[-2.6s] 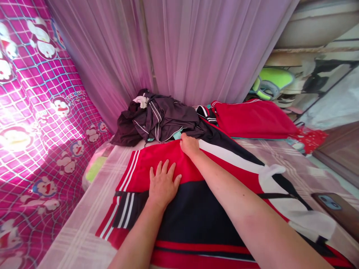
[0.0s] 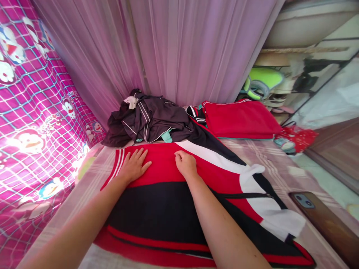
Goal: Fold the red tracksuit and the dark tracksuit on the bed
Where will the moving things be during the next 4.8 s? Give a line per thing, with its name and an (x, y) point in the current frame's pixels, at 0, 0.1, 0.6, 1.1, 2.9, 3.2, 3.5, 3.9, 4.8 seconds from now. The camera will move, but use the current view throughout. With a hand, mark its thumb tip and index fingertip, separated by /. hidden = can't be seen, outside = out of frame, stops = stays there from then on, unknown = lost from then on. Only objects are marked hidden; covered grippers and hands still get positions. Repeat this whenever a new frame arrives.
red, navy and white tracksuit top: (179, 188) (179, 187) (183, 187) (183, 187) (189, 195) stops
smartphone in brown case: (326, 226) (326, 226) (326, 226) (326, 226) (344, 220) outside outside outside outside
left hand: (150, 162)/(148, 150) (150, 161)/(147, 150) (149, 160)/(148, 150) (148, 159)/(148, 150) (185, 188)/(184, 176) stops
right hand: (178, 155)/(174, 154) (177, 154)/(173, 152) (214, 152)/(215, 146) (260, 172)/(256, 173) (333, 210)/(309, 192) unknown

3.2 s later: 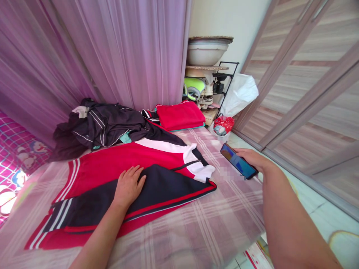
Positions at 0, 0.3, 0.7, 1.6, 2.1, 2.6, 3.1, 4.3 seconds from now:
smartphone in brown case: (234, 162) (239, 162) (240, 161) (240, 160) (228, 156) (229, 167) (232, 168) (232, 168)

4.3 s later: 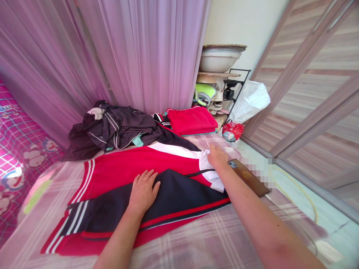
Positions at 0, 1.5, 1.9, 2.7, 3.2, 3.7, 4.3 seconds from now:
left hand: (158, 182)/(158, 173) (159, 181)/(157, 172) (159, 180)/(158, 172) (161, 181)/(159, 171) (171, 185)/(170, 176) (150, 204)/(146, 189) (91, 243)/(91, 212)
right hand: (209, 152)/(209, 146) (220, 173)/(220, 175) (226, 174)/(220, 171) (208, 170)/(206, 170) (191, 189)/(187, 178) (191, 189)/(187, 178) (212, 200)/(205, 195)

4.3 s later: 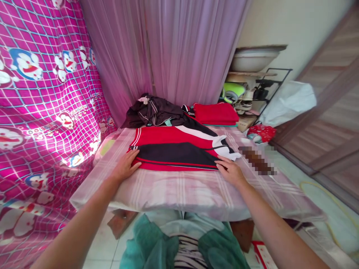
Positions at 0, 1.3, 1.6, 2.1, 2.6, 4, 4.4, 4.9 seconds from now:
left hand: (141, 162)/(140, 151) (140, 154)/(140, 151) (152, 152)/(150, 148) (182, 146)/(178, 146) (189, 141)/(186, 143) (186, 154)/(187, 147) (186, 154)/(186, 147) (194, 154)/(194, 147)
right hand: (218, 165)/(213, 163) (225, 162)/(223, 165) (223, 169)/(222, 168) (229, 173)/(223, 169) (234, 167)/(225, 165) (207, 155)/(208, 147) (192, 147)/(192, 141) (198, 148)/(197, 143)

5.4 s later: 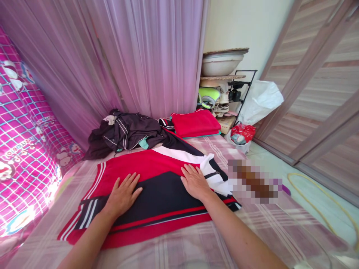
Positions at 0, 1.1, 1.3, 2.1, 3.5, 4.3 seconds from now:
left hand: (141, 188)/(141, 176) (138, 189)/(135, 177) (138, 188)/(136, 177) (136, 188)/(135, 178) (121, 195)/(118, 195) (131, 189)/(131, 182)
right hand: (182, 177)/(181, 168) (185, 177)/(182, 170) (185, 177)/(182, 170) (185, 178)/(182, 171) (186, 182)/(192, 187) (197, 179)/(202, 185)

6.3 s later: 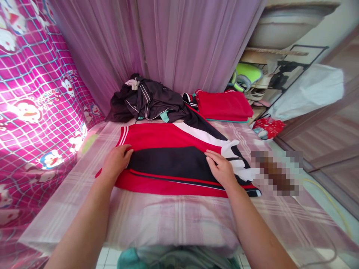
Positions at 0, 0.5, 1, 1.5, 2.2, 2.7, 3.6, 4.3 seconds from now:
left hand: (134, 150)/(133, 147) (129, 158)/(121, 166) (119, 156)/(112, 159) (161, 164)/(161, 155) (165, 168)/(164, 155) (164, 168)/(163, 156) (168, 159)/(168, 148) (169, 161)/(168, 150)
right hand: (208, 157)/(203, 154) (221, 158)/(216, 155) (218, 160)/(213, 157) (198, 170)/(193, 166) (216, 164)/(217, 164) (219, 160)/(214, 154) (183, 161)/(181, 151) (187, 161)/(184, 153)

